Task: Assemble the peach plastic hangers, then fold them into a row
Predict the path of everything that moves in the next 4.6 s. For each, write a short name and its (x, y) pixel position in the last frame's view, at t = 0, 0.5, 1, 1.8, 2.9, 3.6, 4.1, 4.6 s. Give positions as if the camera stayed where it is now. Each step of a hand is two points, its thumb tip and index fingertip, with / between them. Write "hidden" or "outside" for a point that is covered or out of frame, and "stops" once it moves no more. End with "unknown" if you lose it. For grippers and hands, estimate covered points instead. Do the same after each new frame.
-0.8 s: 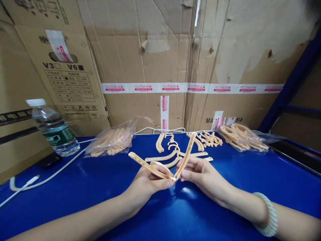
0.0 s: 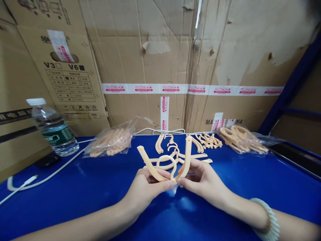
peach plastic hanger: (172, 179) (176, 157) (177, 162) (176, 162) stops
peach plastic hanger arm: (188, 159) (195, 162) (193, 167) (191, 167) hidden hidden hidden hidden
peach plastic hanger hook: (170, 139) (170, 139) (170, 139) (170, 139) (170, 139) (173, 135) (174, 132) (194, 136)
left hand: (176, 185)/(171, 180) (153, 156)/(149, 155) (153, 168)/(150, 171) (153, 168)/(159, 166) (140, 157)/(143, 157) (158, 141)/(155, 140) (157, 142)/(155, 140) (160, 139)/(158, 138)
right hand: (177, 184)/(182, 177) (201, 162)/(203, 162) (202, 166)/(198, 162) (201, 166)/(195, 161) (177, 143)/(178, 143) unknown

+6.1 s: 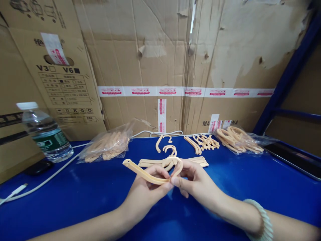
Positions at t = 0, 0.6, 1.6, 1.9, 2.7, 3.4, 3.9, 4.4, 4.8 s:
peach plastic hanger: (148, 176) (152, 174) (149, 173) (149, 174) (155, 179) (166, 158) (172, 167) (174, 167) (175, 166)
peach plastic hanger hook: (177, 165) (178, 161) (165, 161) (162, 166) (160, 173) hidden hidden hidden hidden
peach plastic hanger arm: (192, 143) (192, 142) (173, 149) (181, 156) (183, 162) (187, 157) (190, 170) stops
left hand: (174, 183)/(168, 181) (174, 180)/(171, 176) (173, 182)/(167, 177) (174, 184)/(167, 179) (172, 188)/(166, 184) (157, 157)/(153, 157) (146, 170)/(141, 170) (148, 169)/(145, 174) (146, 167)/(145, 170)
right hand: (167, 181)/(175, 182) (197, 152)/(192, 154) (183, 157)/(186, 145) (175, 174)/(174, 166) (172, 186)/(173, 179) (199, 155)/(199, 154) (208, 167)/(204, 167) (205, 166)/(203, 166) (207, 165)/(204, 164)

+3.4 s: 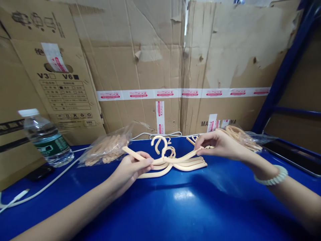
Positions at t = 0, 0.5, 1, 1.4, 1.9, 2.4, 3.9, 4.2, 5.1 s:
peach plastic hanger: (165, 160) (171, 168) stops
peach plastic hanger arm: (185, 158) (188, 171) (188, 171) (190, 169) (191, 172) (188, 173) hidden hidden hidden
peach plastic hanger: (157, 146) (157, 146) (157, 146) (157, 146) (157, 146) (157, 146) (156, 148) (153, 146) (151, 167)
peach plastic hanger hook: (169, 140) (169, 140) (169, 140) (169, 140) (169, 140) (169, 140) (164, 139) (169, 136) (187, 156)
left hand: (155, 159)/(151, 159) (145, 173)/(141, 173) (147, 171)/(144, 176) (145, 169)/(144, 172) (149, 173)/(146, 176) (160, 195)/(162, 201) (159, 152)/(160, 150) (160, 146)/(158, 147) (171, 176)/(162, 173)
right hand: (196, 155)/(197, 155) (207, 167)/(202, 167) (204, 166)/(202, 166) (205, 165)/(203, 164) (204, 180)/(206, 172) (210, 208)/(202, 193) (165, 144)/(165, 142) (168, 139)/(168, 138) (178, 173)/(179, 169)

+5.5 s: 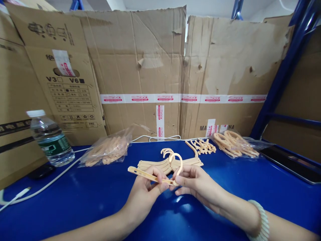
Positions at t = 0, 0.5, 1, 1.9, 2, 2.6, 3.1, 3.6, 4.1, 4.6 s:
peach plastic hanger: (150, 177) (152, 180) (152, 179) (148, 173) (148, 174) (147, 174) (152, 180) (167, 187) (165, 170) (173, 179)
peach plastic hanger hook: (177, 163) (177, 166) (177, 167) (164, 161) (163, 162) (162, 161) (167, 171) (169, 174) hidden hidden
peach plastic hanger arm: (193, 148) (193, 148) (193, 148) (191, 146) (193, 145) (178, 150) (183, 164) (188, 172) (192, 167) (190, 185)
left hand: (169, 182)/(160, 185) (172, 187)/(162, 189) (174, 188)/(162, 189) (171, 179)/(165, 177) (170, 179)/(165, 177) (172, 180)/(166, 177) (174, 191)/(169, 188) (174, 193)/(171, 190) (166, 170)/(161, 167) (137, 178)/(136, 177)
right hand: (173, 180)/(174, 180) (172, 183)/(175, 183) (172, 185)/(176, 184) (196, 153)/(193, 156) (195, 147)/(193, 149) (185, 159)/(183, 157) (174, 185)/(173, 178) (172, 193)/(176, 187) (184, 175)/(188, 171) (199, 185)/(200, 186)

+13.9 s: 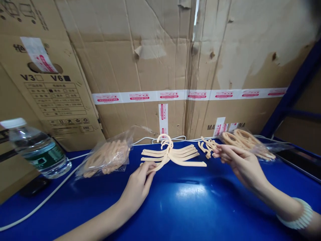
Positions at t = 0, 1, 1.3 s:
peach plastic hanger: (168, 158) (167, 164) (168, 167)
small peach plastic clip: (217, 153) (213, 158) (215, 158)
right hand: (222, 147)/(216, 147) (206, 164)/(207, 167) (206, 167)/(211, 170)

